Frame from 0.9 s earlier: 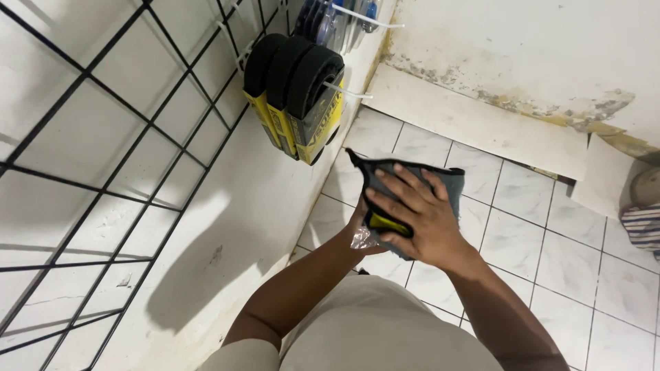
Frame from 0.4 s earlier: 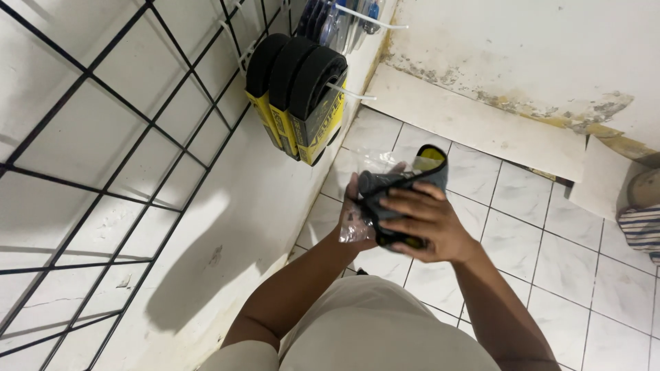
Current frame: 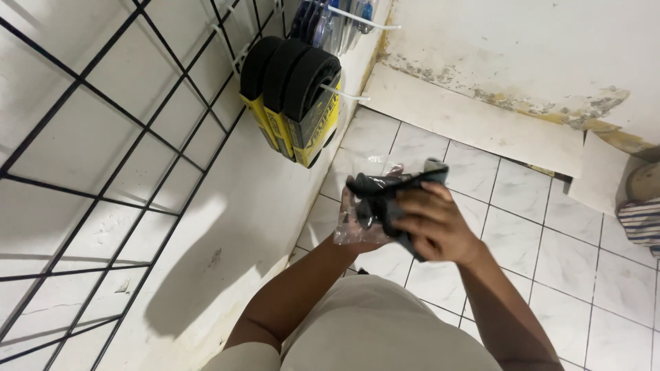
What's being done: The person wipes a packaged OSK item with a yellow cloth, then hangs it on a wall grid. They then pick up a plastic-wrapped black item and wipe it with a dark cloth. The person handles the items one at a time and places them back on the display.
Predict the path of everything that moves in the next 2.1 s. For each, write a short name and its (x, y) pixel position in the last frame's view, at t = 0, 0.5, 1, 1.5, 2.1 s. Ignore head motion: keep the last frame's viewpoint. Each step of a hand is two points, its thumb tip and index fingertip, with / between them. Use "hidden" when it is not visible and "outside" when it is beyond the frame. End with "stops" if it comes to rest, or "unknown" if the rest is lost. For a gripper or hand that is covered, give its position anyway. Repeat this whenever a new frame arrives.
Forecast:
dark gray and yellow cloth: (406, 204) (410, 208) (410, 209) (404, 215) (402, 219)
black item in clear plastic wrap: (369, 203) (367, 202) (364, 202) (359, 205) (355, 209)
left hand: (354, 182)/(401, 168) (340, 172)/(385, 176) (367, 190)/(383, 195) (335, 184)/(383, 175) (333, 196)/(370, 196)
right hand: (408, 229)/(391, 221) (425, 232)/(413, 218) (425, 255)/(409, 207) (437, 236)/(416, 223) (420, 261)/(405, 213)

